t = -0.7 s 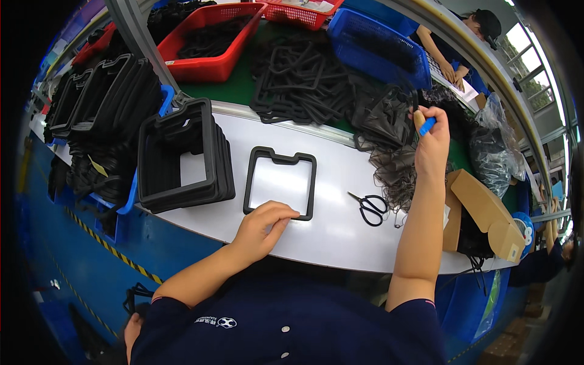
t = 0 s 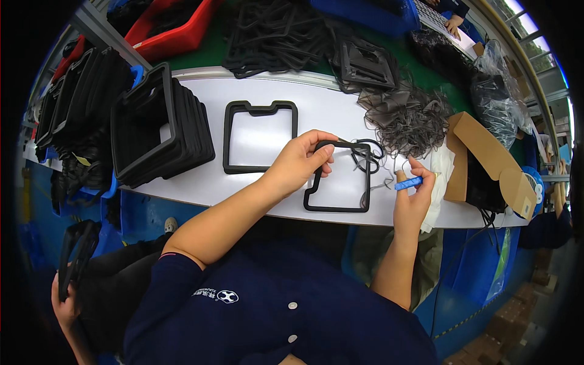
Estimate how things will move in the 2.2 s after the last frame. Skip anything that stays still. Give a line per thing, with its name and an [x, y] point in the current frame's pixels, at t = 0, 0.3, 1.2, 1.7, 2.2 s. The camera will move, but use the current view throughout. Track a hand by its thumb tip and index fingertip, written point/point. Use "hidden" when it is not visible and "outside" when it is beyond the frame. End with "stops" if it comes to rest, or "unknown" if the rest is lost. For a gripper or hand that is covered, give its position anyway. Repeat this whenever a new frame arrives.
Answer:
black rubber frame gasket: [339, 177] [334, 181] [312, 177] [310, 179] [307, 187]
blue-handled trimming tool: [409, 183] [367, 165] [399, 183] [354, 167] [337, 174]
left hand: [332, 149]/[337, 143] [331, 157]/[337, 148] [283, 140]/[292, 139] [283, 151]/[288, 146] [304, 180]/[305, 162]
right hand: [395, 172]/[408, 171] [356, 162]/[364, 148] [387, 180]/[398, 178] [331, 164]/[356, 153] [326, 168]/[335, 160]

